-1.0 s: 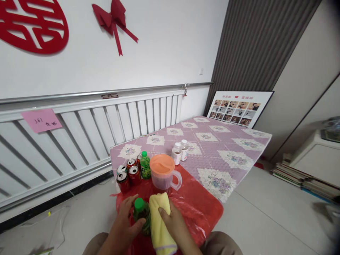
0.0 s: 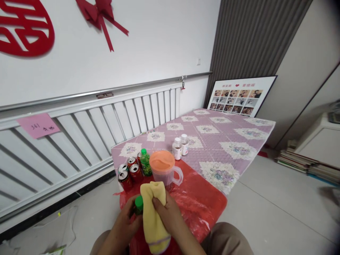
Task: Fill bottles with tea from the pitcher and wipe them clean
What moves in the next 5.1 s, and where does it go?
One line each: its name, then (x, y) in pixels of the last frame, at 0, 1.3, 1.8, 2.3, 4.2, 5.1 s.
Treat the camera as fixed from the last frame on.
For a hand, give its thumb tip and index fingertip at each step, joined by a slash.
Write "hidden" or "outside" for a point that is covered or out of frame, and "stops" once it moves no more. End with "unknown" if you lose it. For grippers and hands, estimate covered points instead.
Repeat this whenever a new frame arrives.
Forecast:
green-capped tea bottle: (139, 212) hidden hidden (144, 215) stops
yellow cloth: (155, 216) (159, 212) (144, 208) hidden (162, 219) (161, 218)
right hand: (155, 196)/(153, 188) (158, 194)/(156, 183) (139, 194)/(135, 189) unknown

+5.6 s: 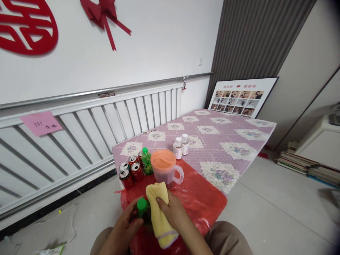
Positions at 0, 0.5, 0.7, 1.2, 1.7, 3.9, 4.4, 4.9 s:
yellow cloth: (161, 215) (162, 217) (162, 216) (163, 220) (163, 222) (163, 214) (180, 219) (178, 221)
left hand: (143, 217)/(144, 199) (143, 218)/(144, 200) (143, 218)/(144, 200) (142, 218)/(144, 200) (144, 217)/(144, 199) (150, 216)/(143, 199) stops
right hand: (159, 199)/(156, 189) (159, 203)/(156, 194) (159, 202)/(157, 192) (162, 209)/(158, 201) (163, 214)/(161, 207) (166, 222)/(160, 201) (181, 216)/(178, 203) (181, 218)/(178, 208)

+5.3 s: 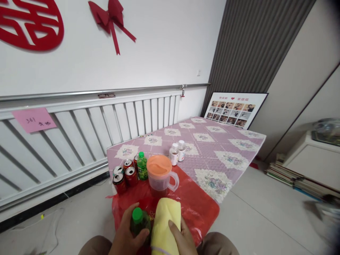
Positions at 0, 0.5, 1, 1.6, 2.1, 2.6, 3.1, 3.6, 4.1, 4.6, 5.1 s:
green-capped tea bottle: (140, 224) (142, 224) (142, 220) (142, 220) (140, 218) (139, 218) (137, 215) stops
yellow cloth: (166, 227) (166, 230) (159, 239) (160, 238) (157, 234) (158, 236) (153, 236) (155, 229) (156, 230) (152, 235) (153, 232)
left hand: (143, 227)/(137, 205) (137, 235)/(141, 203) (144, 228)/(139, 208) (137, 233)/(139, 198) (138, 228)/(140, 206) (135, 228)/(136, 197) (138, 223)/(137, 203) (141, 222)/(135, 203) (130, 228)/(139, 199) (139, 222)/(134, 202) (139, 223)/(133, 202)
right hand: (170, 218)/(168, 211) (166, 221)/(166, 205) (159, 230)/(156, 212) (162, 228)/(158, 211) (158, 222)/(156, 204) (157, 223)/(154, 209) (154, 224)/(150, 210) (155, 219)/(153, 202) (159, 221)/(157, 204) (153, 225)/(151, 210) (153, 221)/(151, 206)

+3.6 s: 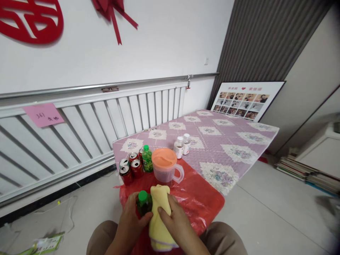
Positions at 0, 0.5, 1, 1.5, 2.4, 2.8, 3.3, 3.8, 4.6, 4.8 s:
yellow cloth: (161, 217) (162, 219) (158, 223) (160, 220) (156, 227) (156, 212) (148, 229) (156, 208) (160, 220) (162, 223)
left hand: (147, 211)/(142, 194) (138, 216)/(145, 190) (146, 211)/(141, 193) stops
right hand: (161, 209)/(159, 193) (164, 211)/(163, 196) (159, 214)/(157, 201) (159, 210)/(157, 197) (158, 217)/(157, 201) (157, 209)/(154, 190) (155, 244)/(145, 218) (154, 197)/(152, 186) (158, 206)/(154, 196) (159, 211)/(155, 200)

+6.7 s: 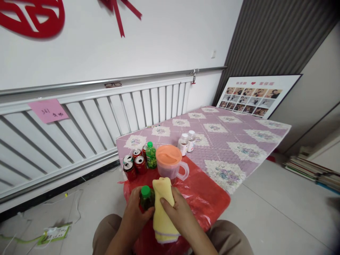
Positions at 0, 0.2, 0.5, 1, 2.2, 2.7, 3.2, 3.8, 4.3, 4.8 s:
yellow cloth: (164, 210) (164, 217) (166, 219) (163, 214) (164, 211) (165, 218) (164, 217) (161, 211) (164, 208) (160, 184)
left hand: (150, 206)/(146, 189) (150, 206)/(144, 189) (144, 210)/(144, 182) (147, 206)/(144, 188) (149, 206)/(144, 189) (144, 209)/(144, 184) stops
right hand: (163, 198)/(161, 186) (163, 204)/(160, 195) (164, 207)/(160, 198) (162, 202)/(160, 192) (162, 199)/(161, 188) (163, 205)/(161, 196) (162, 204)/(159, 196) (161, 200)/(160, 189) (163, 196)/(162, 184) (157, 173)/(154, 166)

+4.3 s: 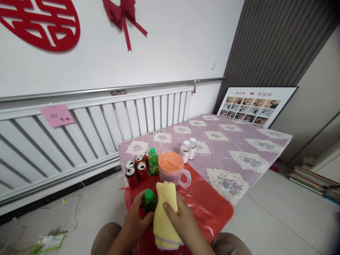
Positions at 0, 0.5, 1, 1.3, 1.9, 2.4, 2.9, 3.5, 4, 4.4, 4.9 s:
yellow cloth: (166, 215) (163, 191) (164, 194) (166, 212) (163, 214) (160, 211) (167, 213) (166, 221) (166, 222) (162, 215) (165, 228)
left hand: (149, 212)/(147, 190) (149, 212)/(146, 191) (150, 213)/(147, 192) (150, 211)/(147, 192) (147, 212)/(146, 191) (151, 208)/(145, 191) (146, 208)/(149, 185) (150, 209)/(149, 191) (142, 214)/(147, 192) (149, 214)/(151, 193) (149, 212)/(147, 192)
right hand: (166, 203)/(164, 191) (160, 180)/(157, 172) (159, 181)/(157, 176) (164, 197)/(162, 196) (161, 204)/(160, 198) (161, 200)/(160, 195) (167, 200)/(166, 195) (166, 208)/(164, 198) (165, 207)/(162, 202) (163, 203)/(163, 192) (165, 216)/(163, 204)

